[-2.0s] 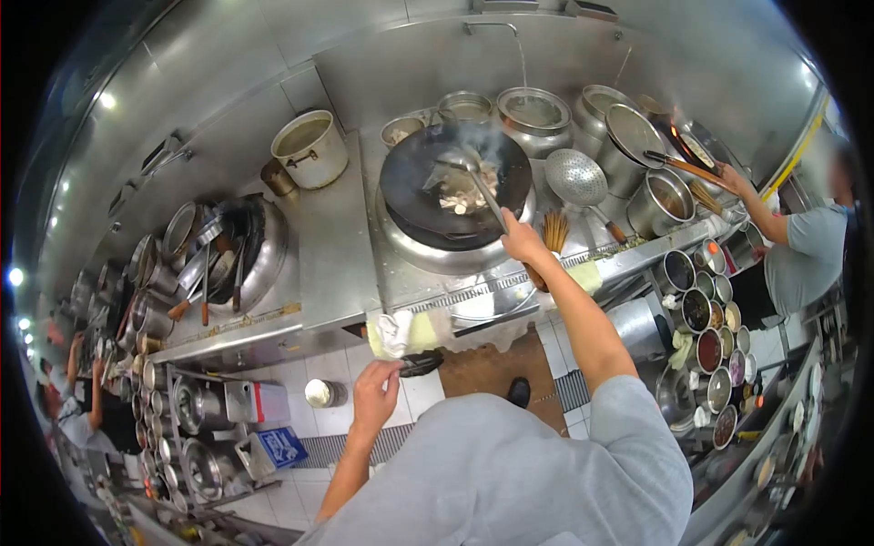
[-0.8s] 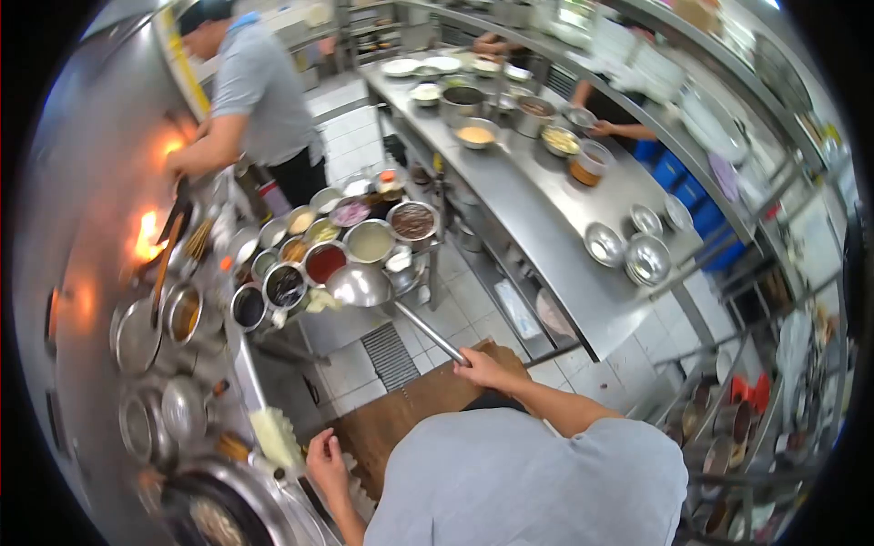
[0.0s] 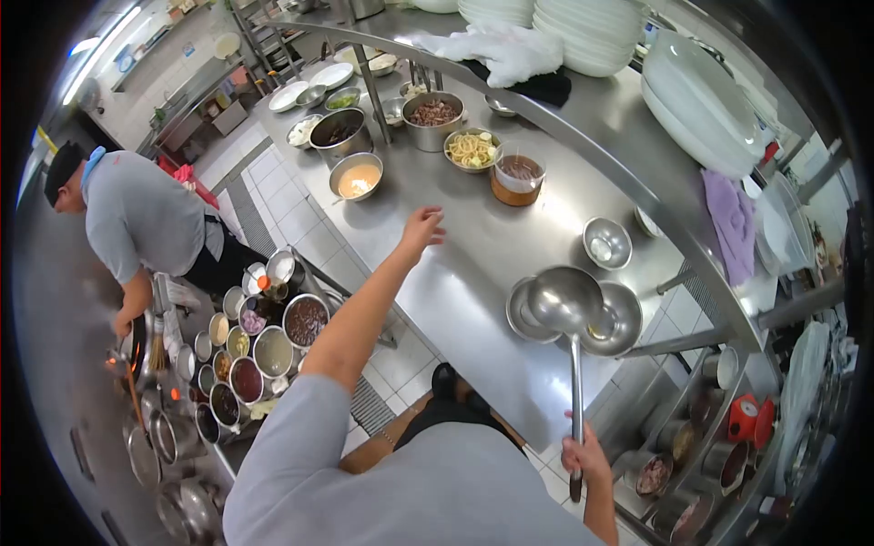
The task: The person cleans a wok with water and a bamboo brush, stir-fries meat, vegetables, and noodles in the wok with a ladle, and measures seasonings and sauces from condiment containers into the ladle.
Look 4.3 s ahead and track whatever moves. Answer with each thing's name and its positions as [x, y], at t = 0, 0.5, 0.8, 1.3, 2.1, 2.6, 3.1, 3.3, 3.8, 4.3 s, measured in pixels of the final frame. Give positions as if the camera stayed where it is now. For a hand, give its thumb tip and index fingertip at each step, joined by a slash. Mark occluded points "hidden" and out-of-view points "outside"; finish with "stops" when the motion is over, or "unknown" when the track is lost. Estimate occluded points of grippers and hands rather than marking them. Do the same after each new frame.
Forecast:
long-handled steel ladle: [572, 332] [586, 343] [533, 295] [310, 366] outside outside outside [262, 527] [550, 425] [675, 333]
steel ingredient bowl: [472, 149] [465, 156] [408, 244] [300, 532] outside hidden outside [230, 519] [606, 310] [606, 310]
left hand: [440, 210]/[439, 207] [449, 162]/[446, 166] [391, 262]/[394, 262] [305, 543]/[307, 537] outside outside outside [242, 534]/[240, 531] [353, 479]/[348, 476] [371, 492]/[368, 490]
right hand: [563, 440]/[567, 414] [559, 445]/[565, 435] [534, 408]/[537, 380] [395, 437]/[381, 414] outside outside outside [304, 539]/[297, 535] [564, 496]/[554, 476] [611, 425]/[637, 411]

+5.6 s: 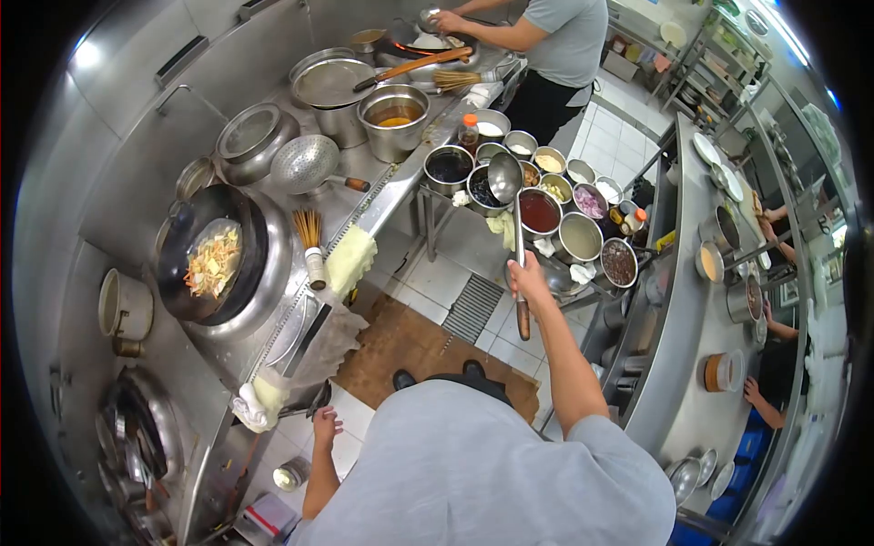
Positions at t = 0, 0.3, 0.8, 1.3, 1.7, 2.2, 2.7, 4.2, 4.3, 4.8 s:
long-handled steel ladle: [515, 201] [510, 202] [508, 201] [515, 189] [234, 152] [198, 247] [195, 237] [212, 193] [238, 166] [458, 152]
left hand: [336, 412]/[334, 406] [360, 434]/[360, 428] [362, 444]/[361, 439] [375, 459]/[372, 456] [323, 442]/[322, 437] [320, 475]/[318, 472] [363, 476]/[363, 474] [337, 457]/[336, 454] [337, 454]/[335, 452] [350, 440]/[346, 433]
right hand: [509, 261]/[513, 257] [497, 253]/[505, 248] [496, 247]/[500, 247] [511, 238]/[507, 233] [296, 279]/[296, 246] [249, 274]/[237, 252] [228, 269]/[228, 254] [277, 270]/[269, 241] [289, 270]/[288, 250] [458, 219]/[464, 211]

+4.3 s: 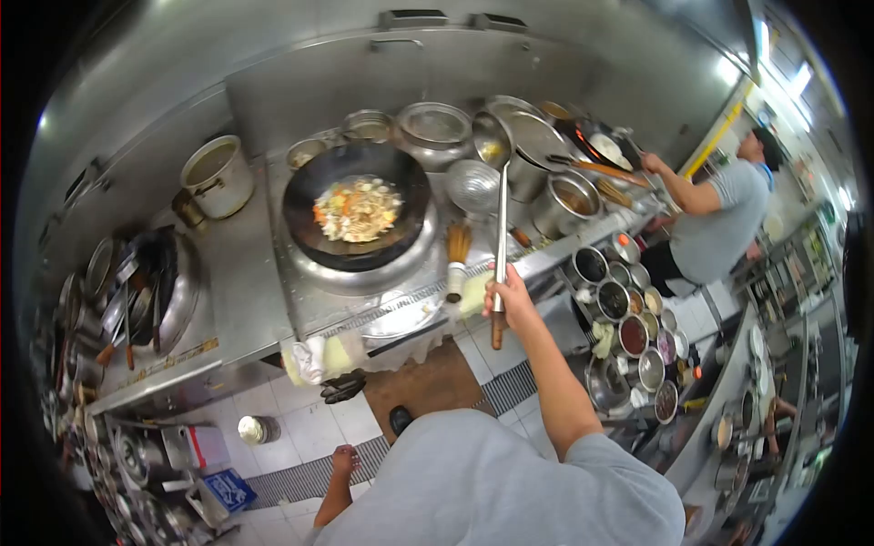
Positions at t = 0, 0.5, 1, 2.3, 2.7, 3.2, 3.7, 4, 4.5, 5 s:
long-handled steel ladle: [503, 167] [628, 266] [618, 279] [469, 177] [374, 196] [461, 173] [591, 403] [607, 470] [681, 462] [701, 439]
left hand: [353, 447]/[351, 443] [385, 442]/[383, 434] [381, 462]/[380, 457] [365, 451]/[364, 448] [361, 489]/[360, 487] [361, 440]/[360, 434] [402, 425]/[400, 423] [473, 410]/[470, 409] [655, 372]/[652, 369] [680, 374]/[689, 355]
right hand: [492, 277]/[494, 261] [605, 314]/[609, 310] [606, 323]/[611, 315] [493, 253]/[492, 239] [393, 236]/[395, 228] [454, 257]/[452, 250] [565, 462]/[567, 457] [572, 512]/[575, 509] [641, 503]/[642, 500] [672, 469]/[670, 469]

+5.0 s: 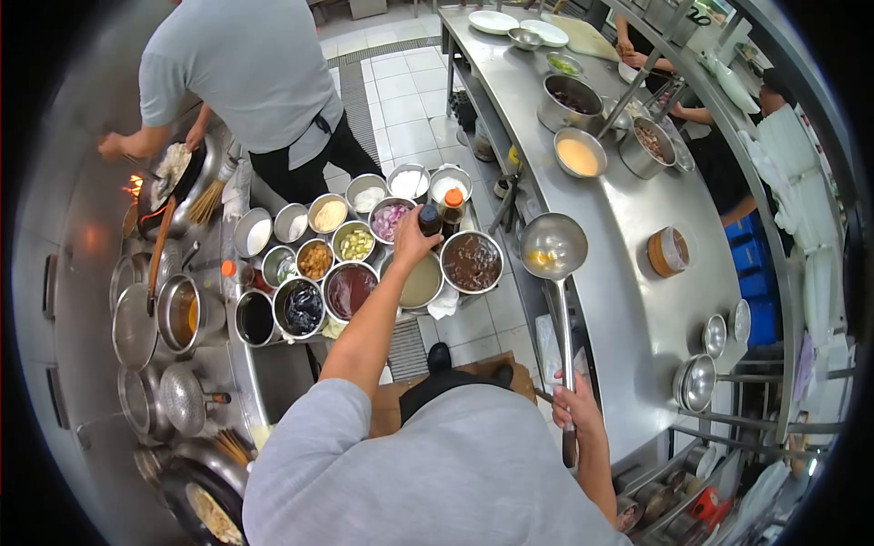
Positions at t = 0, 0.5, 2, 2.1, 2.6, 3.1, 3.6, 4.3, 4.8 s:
long-handled steel ladle: [559, 280] [553, 252] [565, 256] [568, 254] [573, 246] [561, 201] [549, 203] [547, 209] [552, 214]
sauce bottle with orange cap: [452, 210] [458, 199] [512, 223] [514, 222] [510, 216] [479, 170] [473, 204] stops
dark sauce bottle with navy cap: [429, 221] [433, 218] [433, 218] [433, 218] [433, 218] [433, 218] [433, 218] [438, 214] [450, 172]
left hand: [439, 234]/[419, 202] [480, 198]/[446, 171] [511, 243]/[489, 217] [511, 241]/[491, 214] [510, 238]/[486, 211] [500, 186]/[472, 163] [481, 214]/[466, 193] [450, 222]/[431, 198] [473, 175]/[444, 144]
right hand: [557, 385]/[559, 375] [558, 348]/[558, 339] [584, 323]/[579, 319] [585, 322]/[581, 318] [592, 316]/[587, 311] [591, 286]/[582, 280] [574, 289]/[566, 282] [567, 293]/[562, 285] [575, 303]/[569, 294]

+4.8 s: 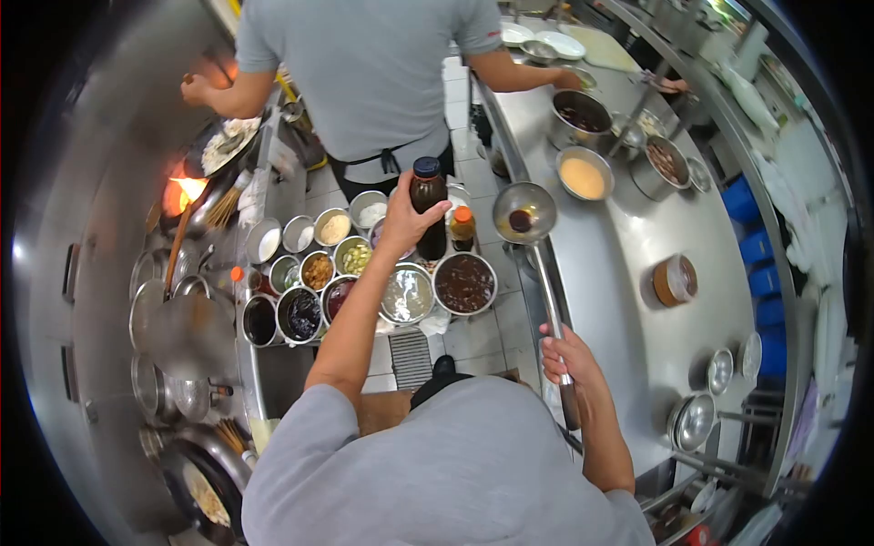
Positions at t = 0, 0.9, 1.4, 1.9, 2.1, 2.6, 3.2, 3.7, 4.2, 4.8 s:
long-handled steel ladle: [533, 243] [520, 256] [494, 238] [391, 277] [338, 285] [293, 303] [302, 292] [317, 285] [328, 276] [334, 267]
dark sauce bottle with navy cap: [427, 199] [456, 214] [437, 239] stops
small metal seasoning spoon: [417, 200] [417, 200] [417, 200] [417, 200] [417, 200] [414, 203] [406, 198] [400, 189] [434, 180] [396, 189]
left hand: [449, 202]/[423, 171] [475, 225]/[460, 186] [448, 247]/[428, 216] [412, 287]/[426, 286] [363, 297]/[367, 297] [301, 334]/[307, 324] [309, 325]/[315, 316] [326, 317]/[332, 306] [334, 307]/[340, 299] [341, 299]/[346, 291]
right hand: [549, 337]/[545, 326] [548, 353]/[540, 344] [525, 338]/[520, 328] [451, 344]/[445, 341] [379, 347]/[375, 351] [412, 187]/[416, 188] [399, 180]/[404, 184] [413, 172]/[409, 175] [453, 160]/[447, 162] [440, 144]/[431, 150]

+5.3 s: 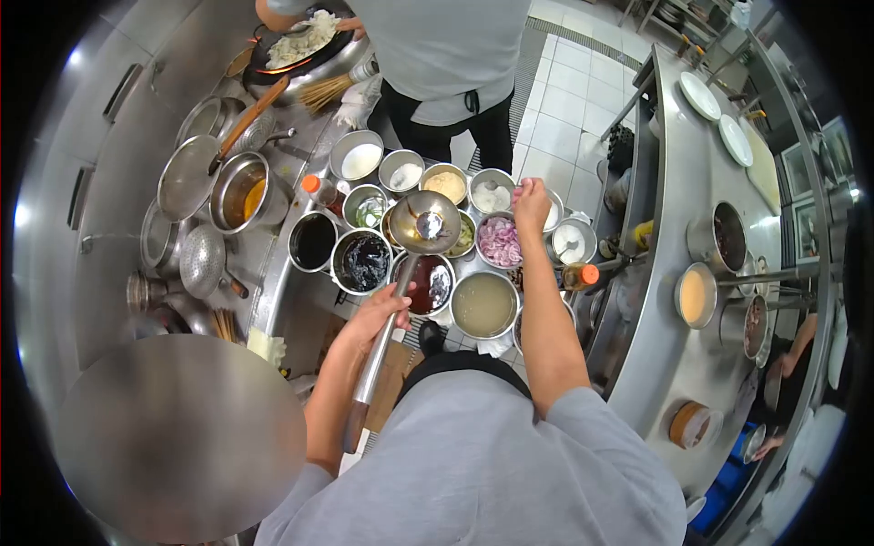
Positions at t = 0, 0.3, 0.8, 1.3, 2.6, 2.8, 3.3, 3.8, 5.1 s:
long-handled steel ladle: [414, 254] [401, 251] [402, 245] [403, 244] [407, 221] [396, 224] [348, 239] [357, 236] [363, 232]
small metal seasoning spoon: [503, 190] [494, 194] [496, 185] [495, 196] [493, 193] [482, 183] [447, 175] [445, 176] [439, 178]
left hand: [408, 298]/[416, 284] [393, 294]/[403, 281] [388, 291]/[397, 277] [388, 289]/[398, 275] [397, 258]/[405, 249] [386, 260]/[395, 249] [340, 284]/[348, 271] [348, 280]/[356, 266] [354, 276]/[362, 263]
right hand: [526, 173]/[521, 178] [516, 183]/[511, 189] [516, 181]/[513, 182] [519, 190]/[513, 193] [515, 184]/[505, 183] [499, 177]/[494, 179] [466, 168]/[465, 171] stops

